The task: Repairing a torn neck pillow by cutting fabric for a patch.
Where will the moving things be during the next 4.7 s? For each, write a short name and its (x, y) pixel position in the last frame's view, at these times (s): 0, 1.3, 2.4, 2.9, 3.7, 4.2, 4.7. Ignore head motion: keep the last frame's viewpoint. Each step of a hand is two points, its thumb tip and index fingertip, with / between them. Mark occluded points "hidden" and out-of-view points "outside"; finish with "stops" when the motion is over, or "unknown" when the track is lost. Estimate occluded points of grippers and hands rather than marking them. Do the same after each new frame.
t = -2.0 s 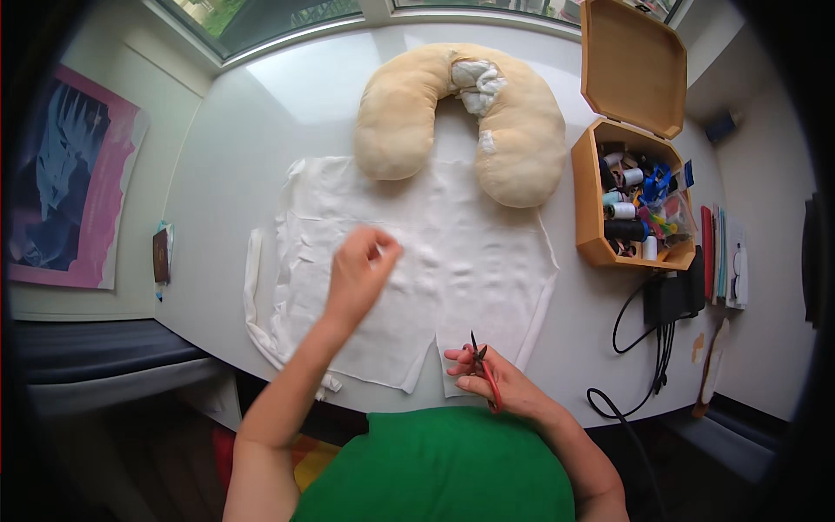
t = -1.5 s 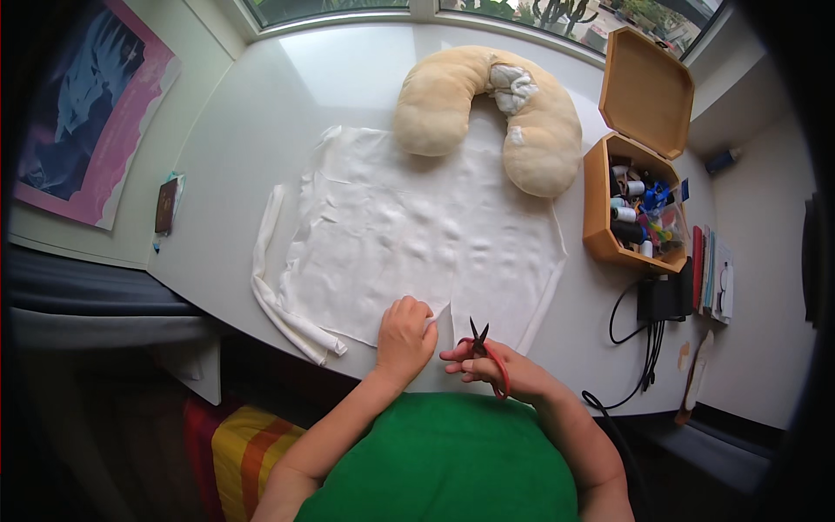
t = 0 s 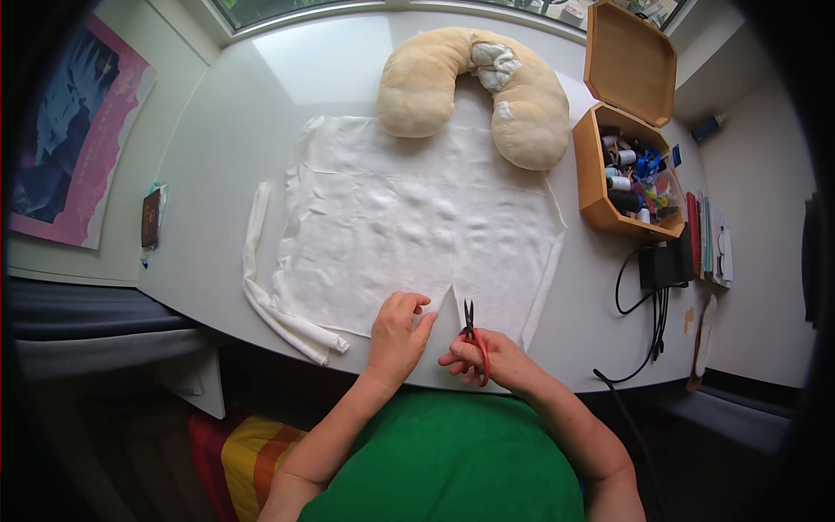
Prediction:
red-handled scissors: (474, 338) (457, 322) (461, 300) (464, 289) (471, 274) (471, 260) (469, 245)
left hand: (431, 316)/(426, 304) (427, 312)/(424, 307) (423, 314)/(421, 311) (422, 316)/(420, 313) (420, 321)/(417, 317) (418, 323)/(417, 320) (416, 326)/(415, 321)
right hand: (452, 343)/(449, 350) (456, 302)/(442, 341) (459, 282)/(447, 320) (461, 274)/(452, 313) (464, 258)/(465, 302) (464, 242)/(467, 286) (458, 229)/(464, 275)

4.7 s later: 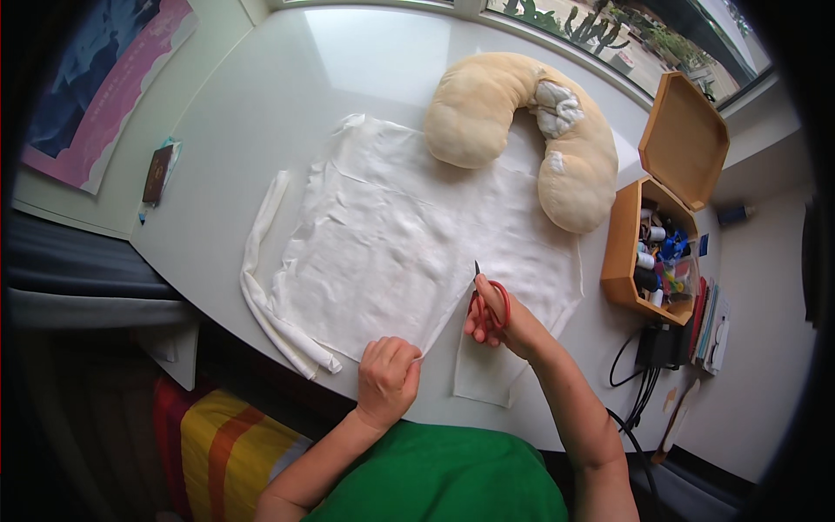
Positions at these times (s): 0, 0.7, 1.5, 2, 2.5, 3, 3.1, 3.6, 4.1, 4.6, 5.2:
red-handled scissors: (487, 292) (492, 279) (490, 266) (491, 269) (496, 264) (494, 264) (494, 263) (488, 258) (486, 254) (498, 257) (482, 246)
white fabric sheet: (432, 252) (428, 250) (422, 250) (422, 251) (422, 251) (421, 245) (420, 246) (419, 245) stops
left hand: (413, 361)/(415, 358) (414, 365)/(417, 361) (417, 369)/(420, 363) (469, 356)/(472, 344) (462, 281)/(493, 284) (451, 276)/(476, 272) (454, 276)/(475, 273) (467, 284)/(482, 281) stops
right hand: (480, 275)/(473, 320) (479, 265)/(492, 306) (471, 260)/(499, 292) (476, 263)/(501, 295) (484, 253)/(505, 289) (484, 257)/(508, 293) (483, 257)/(508, 294) (474, 251)/(499, 285) (471, 253)/(502, 279) (484, 258)/(515, 285) (463, 249)/(500, 272)

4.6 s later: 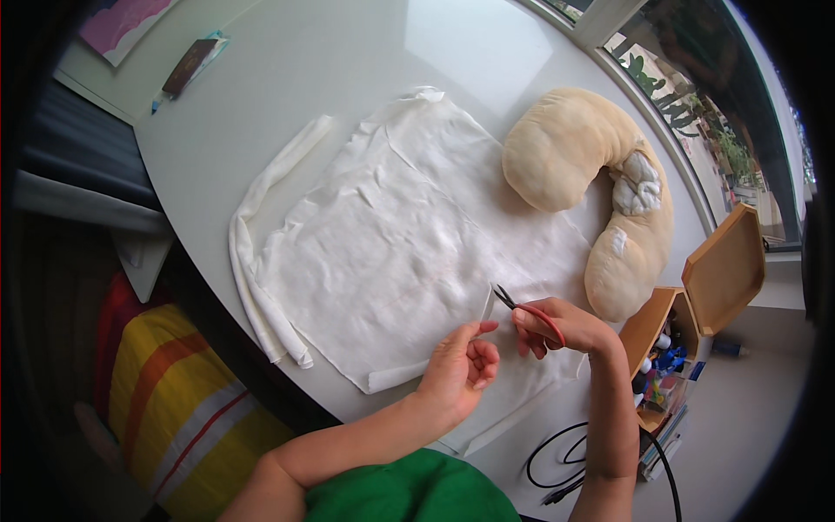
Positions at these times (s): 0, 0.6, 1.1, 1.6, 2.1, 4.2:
red-handled scissors: (523, 311) (513, 293) (515, 294) (507, 287) (505, 283) (510, 279)
left hand: (474, 323)/(489, 326) (475, 324)/(490, 330) (476, 326)/(493, 333) (478, 329)/(497, 336) (481, 333)/(500, 340) (475, 339)/(494, 348)
right hand: (511, 308)/(525, 344) (495, 291)/(518, 325) (498, 305)/(520, 317) (489, 300)/(517, 306) (488, 300)/(524, 298) (502, 301)/(534, 286)

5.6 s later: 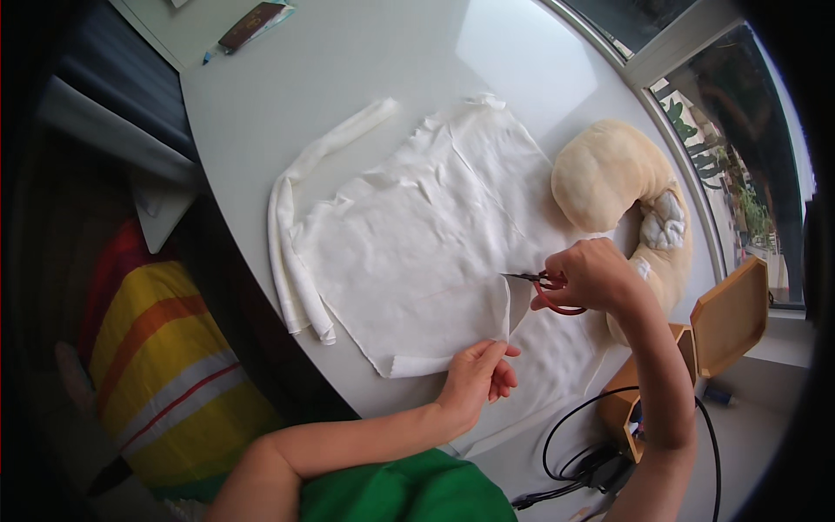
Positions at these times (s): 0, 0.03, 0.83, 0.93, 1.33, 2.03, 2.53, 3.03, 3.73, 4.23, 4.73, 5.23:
red-handled scissors: (543, 283) (545, 285) (531, 385) (534, 393) (529, 405) (400, 383) (422, 381) (430, 386) (435, 387) (416, 369) (495, 326) (509, 293)
white fabric sheet: (467, 264) (466, 263) (476, 269) (476, 269) (476, 269) (474, 270) (481, 269) (481, 273) (483, 272) (481, 263) (476, 260) (474, 256)
left hand: (502, 343)/(516, 355) (502, 344)/(516, 355) (368, 348)/(374, 340) (368, 358)/(375, 350) (365, 333)/(374, 324) (344, 345)/(352, 334) (338, 326)/(334, 322) (344, 325)/(326, 326) (385, 398)/(402, 381) (404, 384)/(408, 366) (385, 353)/(383, 349) (383, 353)/(386, 343)
right hand: (538, 304)/(567, 288) (542, 305)/(571, 290) (507, 385)/(520, 394) (510, 392)/(522, 401) (503, 398)/(519, 397) (399, 391)/(410, 382) (409, 388)/(428, 389) (417, 388)/(430, 391) (419, 387)/(421, 394) (413, 376)/(423, 368) (477, 327)/(486, 313) (509, 303)/(519, 291)

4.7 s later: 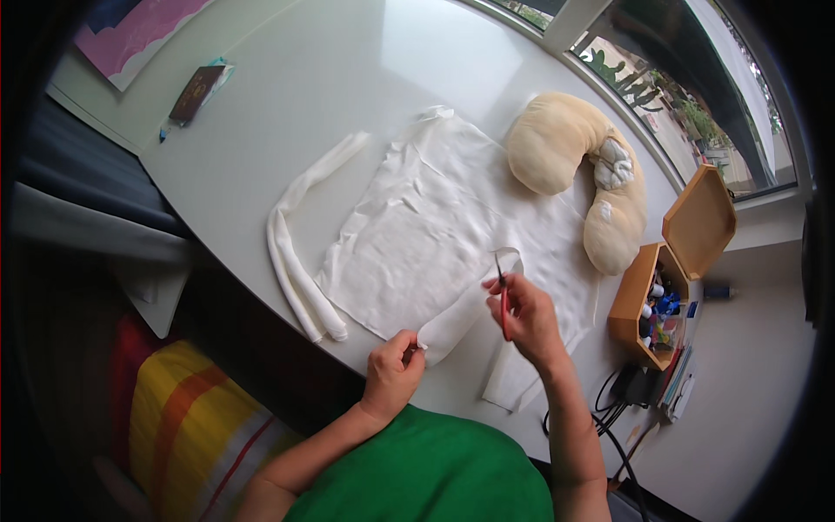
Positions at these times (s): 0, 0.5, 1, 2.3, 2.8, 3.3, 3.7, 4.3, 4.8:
red-handled scissors: (504, 295) (504, 266) (502, 256) (518, 324) (531, 370) (477, 386) (440, 409) (400, 390) (395, 383)
left hand: (421, 349)/(418, 346) (419, 350)/(420, 340) (416, 347)/(409, 331) (461, 362)/(465, 354) (473, 392)/(476, 382) (390, 362)/(390, 358) (366, 349)/(372, 337) (379, 336)/(389, 330) (385, 335)/(389, 334)
right hand: (490, 301)/(492, 287) (507, 274)/(512, 262) (502, 263)/(509, 251) (494, 327)/(504, 320) (514, 368)/(519, 367) (469, 391)/(452, 388) (444, 411)/(411, 395) (398, 389)/(373, 391) (396, 376)/(368, 386)

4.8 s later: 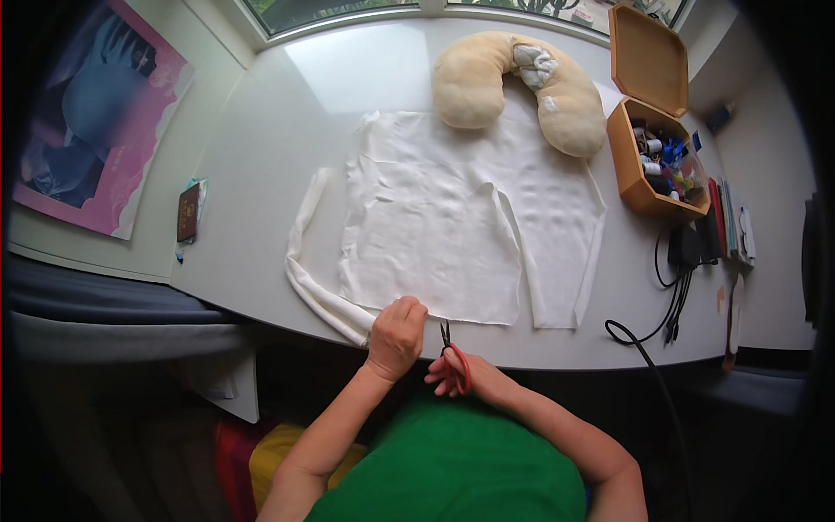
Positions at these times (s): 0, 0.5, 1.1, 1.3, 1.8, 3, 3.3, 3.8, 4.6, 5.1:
red-handled scissors: (451, 355) (453, 339) (465, 342) (469, 350) (477, 334) (485, 336) (477, 330) (477, 327) (468, 310) (463, 307)
left hand: (420, 316)/(422, 313) (419, 315)/(420, 311) (439, 302)/(441, 325) (442, 305)/(438, 328) (439, 307)/(436, 327) (458, 310)/(452, 332) (456, 312)/(452, 335) (455, 314)/(450, 336) (452, 316)/(454, 333) (447, 316)/(445, 332)
right hand: (445, 346)/(432, 370) (448, 326)/(429, 357) (456, 335)/(450, 363) (459, 342)/(454, 371) (467, 326)/(465, 362) (472, 332)/(485, 364) (467, 317)/(473, 357) (465, 317)/(472, 354) (454, 295)/(457, 338) (451, 295)/(453, 336)

